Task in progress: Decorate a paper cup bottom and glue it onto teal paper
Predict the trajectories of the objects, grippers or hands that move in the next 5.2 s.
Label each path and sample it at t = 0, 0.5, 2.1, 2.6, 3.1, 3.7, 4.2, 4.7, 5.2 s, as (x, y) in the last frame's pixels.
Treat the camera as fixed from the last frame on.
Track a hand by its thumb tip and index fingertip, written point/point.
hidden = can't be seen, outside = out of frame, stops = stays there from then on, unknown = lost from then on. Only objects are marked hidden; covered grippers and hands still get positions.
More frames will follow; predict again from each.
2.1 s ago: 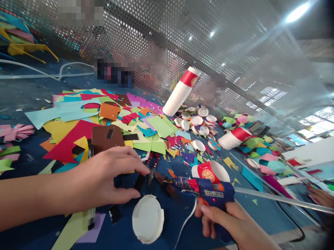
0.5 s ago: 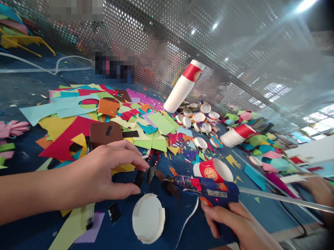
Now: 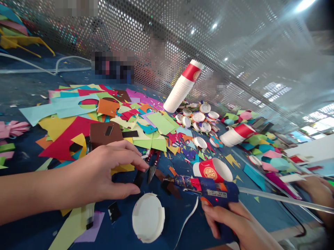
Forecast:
blue hot glue gun: (215, 192) (216, 192) (223, 193) (276, 190) outside (254, 199) (241, 198) stops
white paper cup bottom: (148, 218) (148, 218) (148, 218) (148, 218) (145, 213) (141, 209) (144, 229) stops
brown paper strip: (169, 185) (169, 185) (169, 185) (169, 185) (169, 185) (169, 185) (169, 185) (168, 179) (169, 177)
small black paper piece: (139, 178) (140, 178) (149, 173) hidden hidden hidden (154, 173) (159, 172) (160, 171)
red and white paper cup: (212, 171) (212, 171) (212, 171) (212, 171) (212, 171) (229, 176) stops
left hand: (136, 182)/(146, 171) (136, 182)/(145, 171) (150, 186)/(162, 184) (148, 184)/(162, 184) (147, 180)/(163, 185) (145, 179)/(163, 185) (152, 174)/(174, 165) (157, 178)/(176, 160) (157, 175)/(174, 159)
right hand: (202, 201)/(215, 227) (202, 199)/(218, 234) (206, 203)/(227, 231) unknown

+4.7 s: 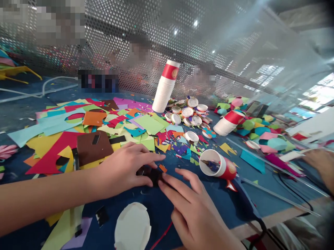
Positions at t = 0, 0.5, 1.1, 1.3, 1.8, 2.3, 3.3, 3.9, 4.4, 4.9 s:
small black paper piece: (148, 172) (149, 171) (145, 169) (144, 170) (147, 173) (151, 175) (153, 177) (157, 177) stops
left hand: (147, 178)/(163, 157) (147, 175)/(161, 156) (147, 176)/(161, 154) (148, 176)/(162, 153) (150, 177)/(158, 164) (151, 178)/(155, 168) (154, 187)/(154, 179) (152, 197)/(155, 180) (152, 206)/(156, 181) (153, 195)/(158, 172)
right hand: (175, 202)/(157, 182) (173, 198)/(157, 179) (167, 185)/(152, 172) (167, 185)/(151, 173) (166, 185)/(151, 173) (171, 187)/(156, 170) unknown

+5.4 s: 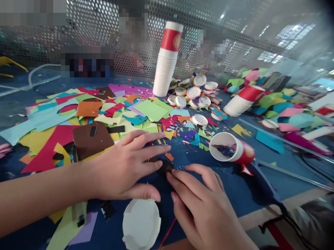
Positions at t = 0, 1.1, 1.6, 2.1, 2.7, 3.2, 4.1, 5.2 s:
brown paper strip: (168, 167) (168, 173) (167, 171) (161, 169) (168, 174) (162, 170) stops
small black paper piece: (164, 168) (166, 175) (164, 173) (158, 170) (161, 172) hidden hidden hidden
left hand: (161, 198)/(164, 166) (154, 174)/(157, 171) (150, 174)/(159, 173) (143, 156)/(159, 161) (155, 172)/(164, 166) (154, 173)/(158, 171) (156, 174)/(156, 171) (156, 174)/(155, 170)
right hand: (177, 190)/(167, 174) (172, 190)/(162, 176) (173, 188)/(163, 176) (167, 176)/(172, 176) (211, 167)/(204, 165) (172, 180)/(161, 165) (169, 182)/(163, 167) (171, 181)/(164, 167)

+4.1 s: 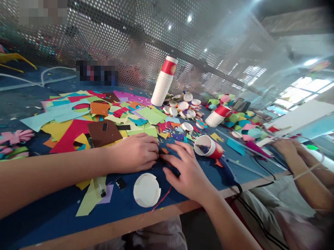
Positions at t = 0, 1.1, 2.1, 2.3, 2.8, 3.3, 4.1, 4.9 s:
white paper cup bottom: (147, 190) (147, 190) (147, 190) (147, 190) (147, 190) (149, 185) (147, 127) (149, 128)
left hand: (157, 160)/(156, 160) (157, 160)/(155, 160) (157, 160)/(154, 160) (156, 160)/(155, 160) (157, 175)/(154, 155) (140, 201)/(146, 170) (145, 136)/(149, 118) (146, 138)/(151, 121)
right hand: (166, 167)/(161, 158) (167, 167)/(162, 157) (167, 165)/(160, 158) (162, 165)/(159, 157) (164, 156)/(161, 156) (168, 139)/(173, 146) (161, 156)/(160, 154) (162, 155)/(157, 151)

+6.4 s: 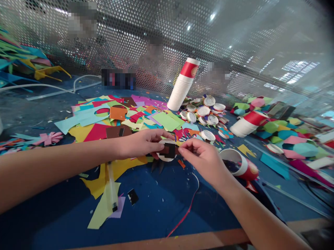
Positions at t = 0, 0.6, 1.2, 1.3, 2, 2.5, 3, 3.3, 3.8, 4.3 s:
white paper cup bottom: (166, 151) (168, 153) (166, 152) (167, 152) (173, 151) (175, 153) (175, 153) (175, 154) (170, 155) (172, 154)
left hand: (167, 149)/(174, 141) (171, 157)/(177, 145) (166, 150)/(174, 137) (166, 150)/(174, 137) (168, 166)/(178, 140) (168, 164)/(180, 142) (168, 164)/(181, 144) (168, 164)/(181, 144) (169, 147)/(175, 146) (169, 150)/(176, 144)
right hand: (178, 148)/(180, 152) (183, 153)/(181, 151) (169, 150)/(172, 144) (169, 150)/(172, 145) (173, 149)/(172, 146) (172, 150)/(176, 149) (174, 150)/(174, 147) (173, 151)/(173, 148) (168, 153)/(172, 151) (165, 157)/(167, 152)

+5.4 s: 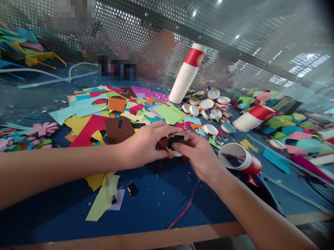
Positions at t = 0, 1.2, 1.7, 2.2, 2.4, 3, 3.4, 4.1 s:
white paper cup bottom: (177, 144) (177, 144) (180, 144) (179, 141) (179, 138) (180, 135) (178, 136) (181, 132)
brown paper strip: (172, 142) (172, 139) (175, 140) (174, 132) (173, 130) (174, 128) (174, 131) (180, 131)
small black paper piece: (176, 141) (175, 137) (176, 139) hidden hidden hidden hidden (180, 131)
left hand: (170, 152)/(181, 132) (188, 155)/(169, 146) (188, 156)/(167, 149) (186, 148)/(163, 146) (188, 142)/(164, 142) (187, 143)/(166, 140) (187, 144)/(165, 142) (175, 145)/(187, 119)
right hand: (170, 145)/(171, 135) (174, 145)/(171, 150) (175, 140)/(165, 145) (194, 135)/(181, 139) (184, 149)/(179, 142) (179, 148)/(177, 140) (179, 147)/(177, 146) (196, 134)/(196, 123)

